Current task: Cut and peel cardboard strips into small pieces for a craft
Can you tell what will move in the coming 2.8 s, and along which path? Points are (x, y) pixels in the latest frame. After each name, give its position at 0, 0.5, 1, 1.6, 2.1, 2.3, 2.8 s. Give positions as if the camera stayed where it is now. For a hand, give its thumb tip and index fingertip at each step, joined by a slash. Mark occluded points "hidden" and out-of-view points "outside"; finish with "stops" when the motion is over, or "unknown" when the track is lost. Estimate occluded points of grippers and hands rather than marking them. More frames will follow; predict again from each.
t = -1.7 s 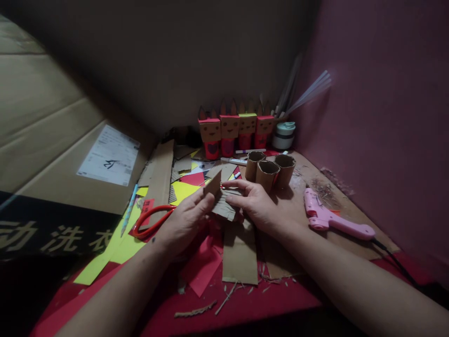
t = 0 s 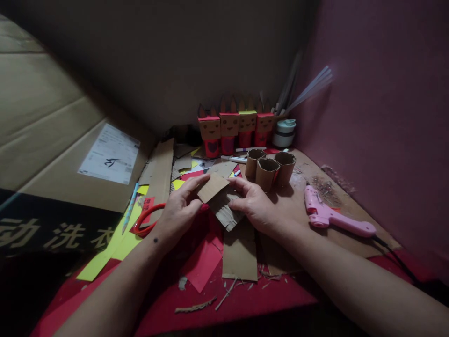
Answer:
small brown cardboard piece: (213, 187) (195, 173) (205, 176) (208, 181) (209, 184) (211, 184) (226, 197)
small brown cardboard piece: (227, 211) (211, 193) (224, 198) (222, 203) (221, 203) (221, 203) (229, 208)
left hand: (203, 199)/(211, 175) (201, 179)/(207, 182) (210, 186)/(219, 186) (213, 194)/(219, 183) (216, 194)/(221, 185) (215, 195)/(220, 181) (230, 218)/(236, 187)
right hand: (230, 207)/(219, 185) (237, 203)/(220, 197) (224, 201)/(232, 184) (223, 193)/(219, 189) (223, 199)/(223, 182) (225, 199)/(225, 180) (236, 191)/(226, 179)

